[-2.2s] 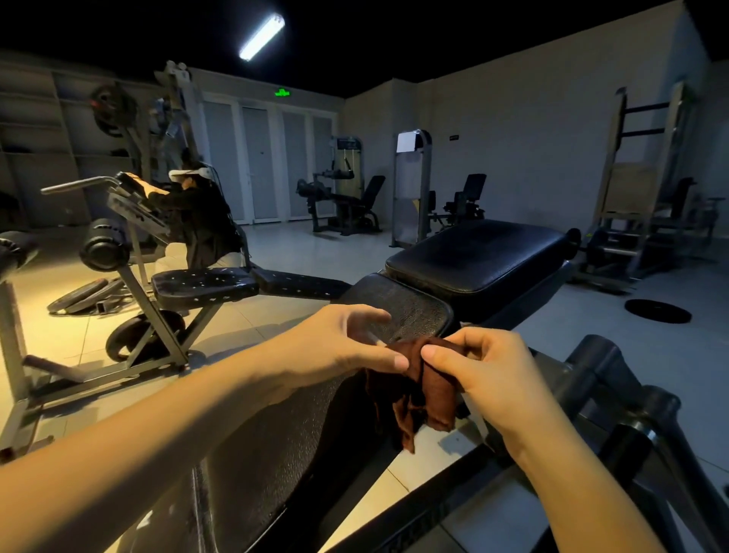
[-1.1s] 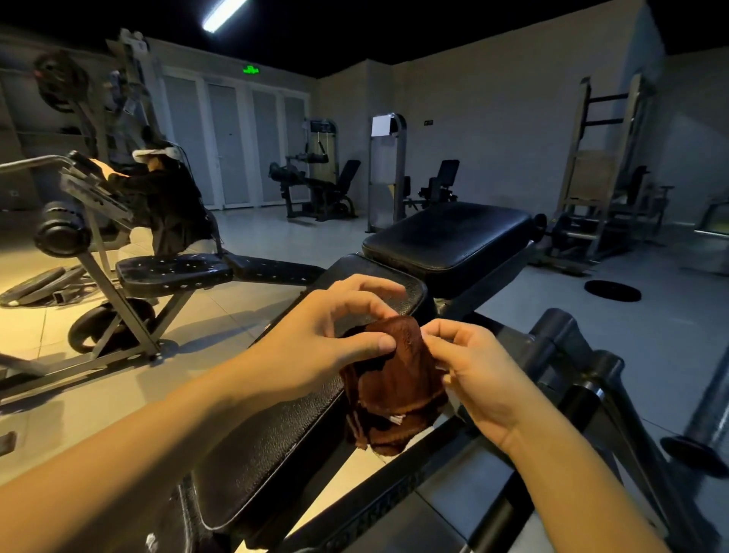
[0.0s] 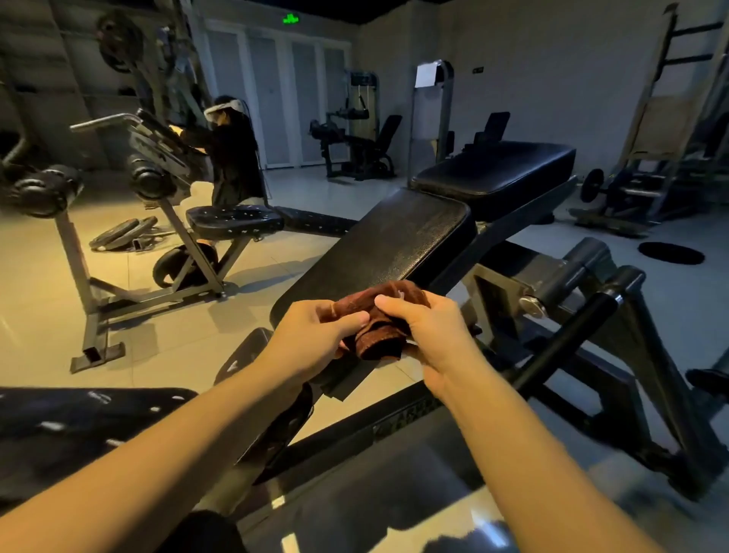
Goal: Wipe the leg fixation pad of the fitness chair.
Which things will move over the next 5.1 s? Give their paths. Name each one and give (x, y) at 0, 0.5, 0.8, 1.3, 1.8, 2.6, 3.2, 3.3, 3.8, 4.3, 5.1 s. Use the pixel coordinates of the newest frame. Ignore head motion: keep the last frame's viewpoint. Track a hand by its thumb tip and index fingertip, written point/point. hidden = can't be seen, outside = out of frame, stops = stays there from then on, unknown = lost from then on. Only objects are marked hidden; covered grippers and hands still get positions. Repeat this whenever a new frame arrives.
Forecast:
reddish-brown cleaning cloth: (378, 322) (302, 371) (265, 395) (320, 452) (290, 444) (287, 438) (258, 475) (270, 473) (308, 426) (249, 500) (251, 488)
left hand: (367, 307)/(365, 314) (298, 350)/(290, 374) (255, 371)/(262, 389) (228, 406)/(236, 404) (258, 439)/(244, 430) (260, 438)/(244, 431) (259, 438)/(244, 430) (259, 439)/(244, 430) (258, 439)/(242, 435) stops
right hand: (377, 298)/(384, 291) (318, 352)/(325, 323) (245, 419)/(245, 369) (328, 429)/(334, 425) (303, 424)/(308, 418) (299, 417)/(306, 411) (269, 455)/(272, 449) (279, 442)/(285, 435) (313, 404)/(327, 396) (258, 470)/(262, 467) (263, 454)/(267, 456)

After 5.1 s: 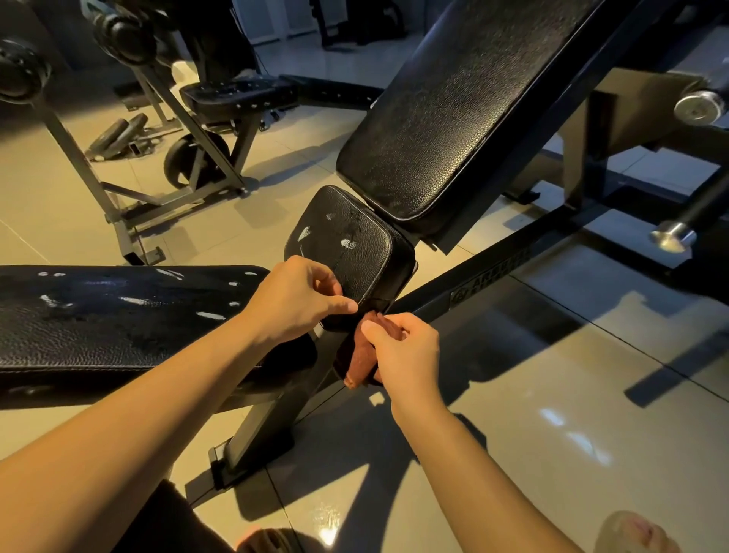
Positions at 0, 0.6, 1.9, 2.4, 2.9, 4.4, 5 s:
reddish-brown cleaning cloth: (364, 350) (447, 252) (366, 318) (334, 257) (284, 215) (297, 243) (299, 212)
left hand: (361, 300)/(342, 303) (354, 302)/(343, 305) (339, 301)/(341, 303) (351, 284)/(348, 241) (267, 214)/(286, 208) (301, 243)/(306, 246) (300, 210)/(299, 211)
right hand: (370, 317)/(374, 318) (450, 235)/(469, 232) (382, 296)/(389, 292) (364, 235)/(342, 238) (306, 200)/(302, 181) (390, 275)/(372, 206) (383, 274)/(379, 200)

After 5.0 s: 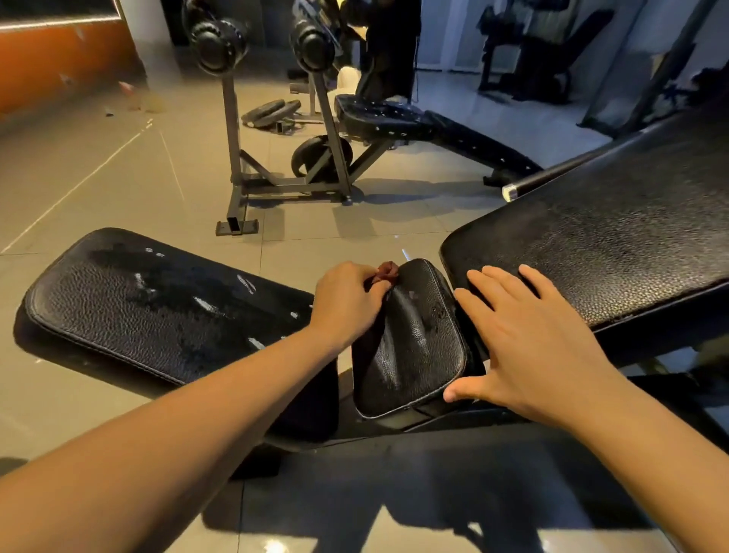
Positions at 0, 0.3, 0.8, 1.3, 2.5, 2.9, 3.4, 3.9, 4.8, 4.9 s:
reddish-brown cleaning cloth: (385, 274) (416, 340) (435, 360) (432, 356) (373, 294) (362, 309) (376, 333) (421, 354) (417, 290) (385, 276)
left hand: (386, 274)/(386, 271) (410, 355)/(405, 337) (436, 377)/(448, 348) (425, 373)/(444, 340) (378, 289)/(376, 290) (365, 306)/(362, 315) (374, 343)/(378, 336) (404, 373)/(413, 356) (412, 295)/(420, 279) (386, 274)/(385, 272)

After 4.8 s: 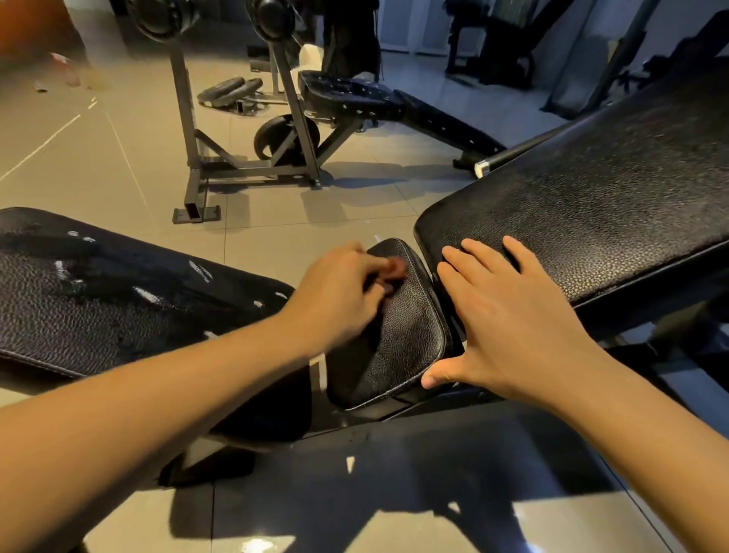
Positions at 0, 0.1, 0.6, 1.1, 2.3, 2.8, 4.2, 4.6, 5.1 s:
reddish-brown cleaning cloth: (392, 271) (358, 258) (386, 260) (427, 290) (415, 341) (400, 337) (344, 271) (367, 281) (365, 268)
left hand: (387, 277)/(395, 260) (358, 256)/(358, 254) (388, 264)/(394, 248) (419, 299)/(437, 270) (409, 356)/(413, 335) (381, 362)/(394, 343) (343, 275)/(342, 269) (365, 279)/(365, 271) (367, 271)/(368, 262)
right hand: (416, 386)/(456, 279) (418, 389)/(455, 280) (419, 389)/(457, 282) (421, 386)/(455, 278) (432, 376)/(464, 258) (435, 379)/(471, 267) (440, 379)/(475, 274) stops

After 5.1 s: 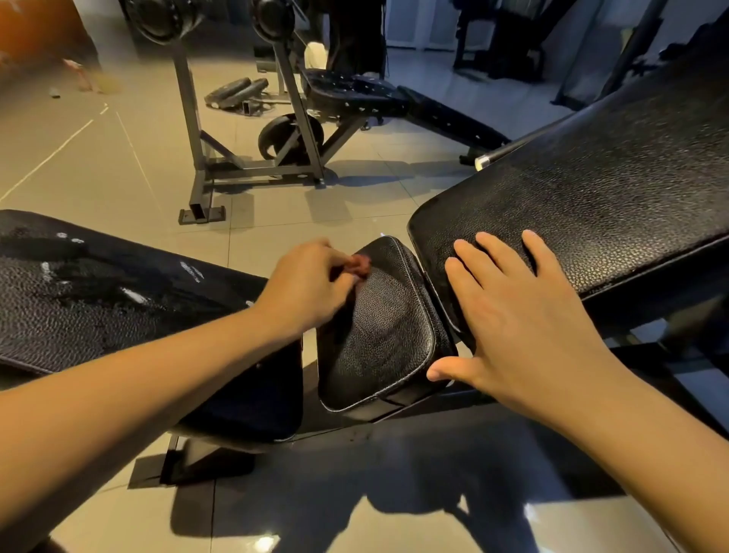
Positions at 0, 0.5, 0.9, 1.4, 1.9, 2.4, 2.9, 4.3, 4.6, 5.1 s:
reddish-brown cleaning cloth: (357, 267) (343, 260) (350, 266) (392, 331) (374, 335) (339, 290) (385, 275) (390, 289) (365, 289) (386, 324)
left hand: (359, 270)/(360, 260) (345, 257)/(344, 252) (353, 266)/(352, 262) (387, 339)/(395, 325) (366, 351)/(375, 337) (344, 285)/(345, 281) (380, 281)/(386, 267) (387, 296)/(397, 277) (368, 295)/(373, 279) (379, 338)/(394, 319)

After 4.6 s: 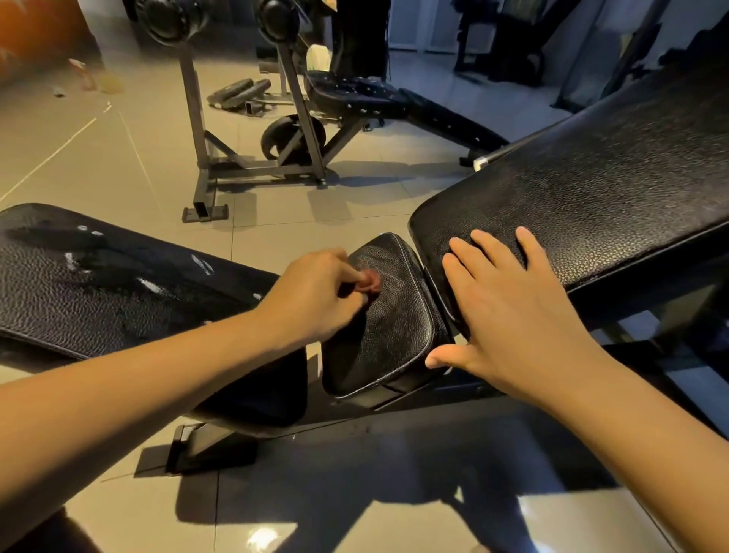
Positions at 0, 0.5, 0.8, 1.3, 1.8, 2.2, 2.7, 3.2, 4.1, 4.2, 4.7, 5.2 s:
reddish-brown cleaning cloth: (368, 283) (387, 315) (390, 334) (348, 313) (364, 301) (393, 305) (375, 309) (344, 313) (388, 320) (344, 290) (355, 277) (384, 272)
left hand: (370, 288)/(375, 273) (381, 327)/(395, 310) (381, 350)/(395, 339) (347, 320)/(354, 309) (363, 304)/(371, 291) (388, 313)/(398, 299) (371, 316)/(378, 305) (346, 318)/(354, 309) (380, 328)/(394, 315) (347, 287)/(350, 277) (353, 278)/(358, 276) (381, 275)/(386, 266)

